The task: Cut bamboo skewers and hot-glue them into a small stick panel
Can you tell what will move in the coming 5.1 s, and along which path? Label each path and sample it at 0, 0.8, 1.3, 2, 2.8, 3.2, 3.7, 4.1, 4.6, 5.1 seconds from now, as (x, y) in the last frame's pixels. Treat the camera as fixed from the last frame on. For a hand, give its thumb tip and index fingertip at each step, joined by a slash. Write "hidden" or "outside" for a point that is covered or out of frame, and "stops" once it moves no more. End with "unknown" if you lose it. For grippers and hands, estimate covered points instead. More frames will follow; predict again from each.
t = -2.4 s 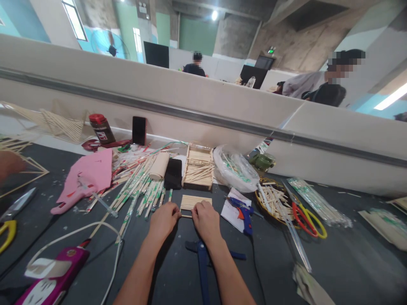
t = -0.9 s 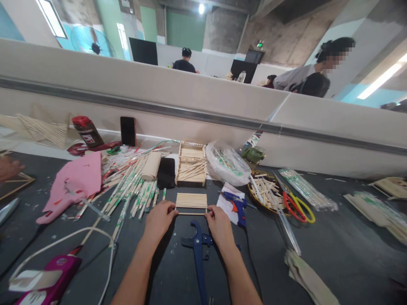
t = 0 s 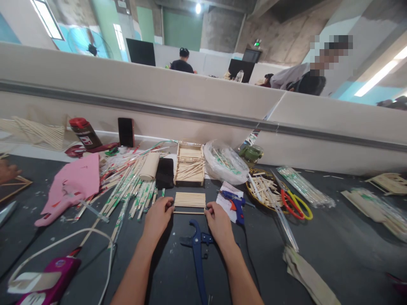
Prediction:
left hand: (172, 207)/(173, 201) (180, 204)/(178, 191) (180, 204)/(179, 192) (176, 204)/(178, 191) (170, 200)/(176, 195) (168, 202)/(175, 200) (168, 206)/(175, 203) (165, 203)/(170, 198) (168, 205)/(171, 207) (167, 210)/(169, 212)
right hand: (208, 211)/(206, 208) (209, 213)/(206, 208) (209, 211)/(207, 209) (211, 210)/(206, 210) (208, 208)/(203, 206) (184, 204)/(181, 205) (177, 200)/(175, 205) (180, 201)/(179, 205) (181, 203)/(179, 208) (186, 205)/(184, 208)

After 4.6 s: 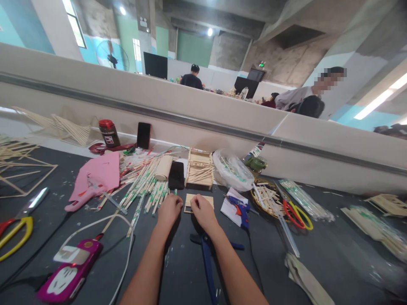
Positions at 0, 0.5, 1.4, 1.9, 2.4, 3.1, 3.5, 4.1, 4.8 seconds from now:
left hand: (180, 203)/(183, 205) (179, 208)/(181, 210) (193, 200)/(192, 202) (181, 192)/(179, 192) (185, 194)/(184, 194) (210, 213)/(213, 213) (196, 201)/(193, 203) (178, 198)/(177, 209) (182, 198)/(181, 208)
right hand: (194, 201)/(192, 206) (198, 204)/(196, 207) (193, 206)/(192, 198) (193, 206)/(194, 209) (204, 202)/(203, 206) (216, 216)/(206, 211) (268, 216)/(261, 221) (248, 156)/(245, 156) (237, 159)/(235, 160)

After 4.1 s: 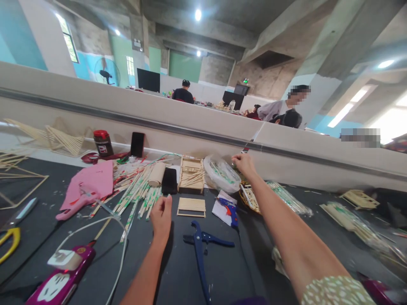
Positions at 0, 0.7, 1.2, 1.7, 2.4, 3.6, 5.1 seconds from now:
left hand: (171, 199)/(170, 209) (175, 199)/(174, 209) (174, 199)/(171, 197) (169, 205)/(166, 191) (175, 213)/(175, 197) (204, 215)/(204, 211) (201, 214)/(202, 213)
right hand: (233, 160)/(231, 160) (225, 163)/(223, 164) (224, 165)/(224, 164) (215, 202)/(211, 203) (212, 218)/(207, 208) (213, 224)/(204, 207) (211, 213)/(211, 204)

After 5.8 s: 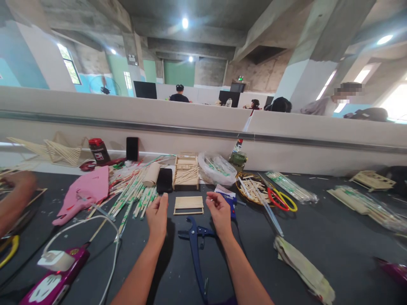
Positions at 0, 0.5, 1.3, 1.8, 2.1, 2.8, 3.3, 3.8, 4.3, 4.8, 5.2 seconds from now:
left hand: (165, 196)/(167, 207) (149, 199)/(142, 190) (171, 192)/(171, 191) (168, 300)/(163, 290) outside outside (171, 276)/(159, 270) (160, 266)/(155, 270) (161, 264)/(156, 269) (158, 266)/(155, 271) (155, 264)/(155, 271)
right hand: (208, 200)/(208, 195) (219, 199)/(217, 190) (208, 203)/(203, 199) (228, 192)/(224, 189) (228, 216)/(223, 213) (218, 254)/(216, 256) (217, 242)/(214, 243) (221, 244)/(217, 245) (223, 246)/(218, 244) (221, 248)/(218, 244) (218, 247)/(217, 244)

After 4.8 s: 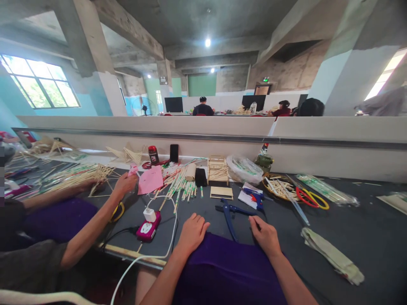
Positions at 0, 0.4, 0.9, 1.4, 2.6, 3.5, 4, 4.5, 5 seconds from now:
bamboo sticks in green-printed wrapper: (202, 192) (202, 192) (202, 192) (202, 192) (202, 192) (236, 183) (234, 184) stops
left hand: (208, 224)/(205, 229) (205, 224)/(205, 229) (201, 188)/(202, 186) (203, 192)/(202, 195) (199, 189)/(197, 192) (230, 183)/(231, 187) (227, 181)/(229, 189) stops

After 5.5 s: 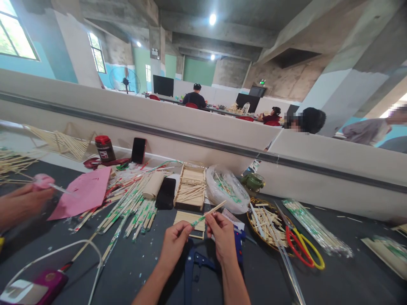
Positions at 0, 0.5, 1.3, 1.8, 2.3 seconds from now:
bamboo sticks in green-printed wrapper: (204, 217) (205, 219) (212, 224) (213, 230) (195, 240)
left hand: (194, 226)/(193, 235) (194, 227)/(197, 225) (200, 236)/(198, 248) (203, 243)/(203, 254) (198, 235)/(201, 246)
right hand: (207, 216)/(206, 219) (204, 218)/(204, 224) (225, 214)/(221, 216) (227, 213)/(223, 213) (207, 217)/(204, 222)

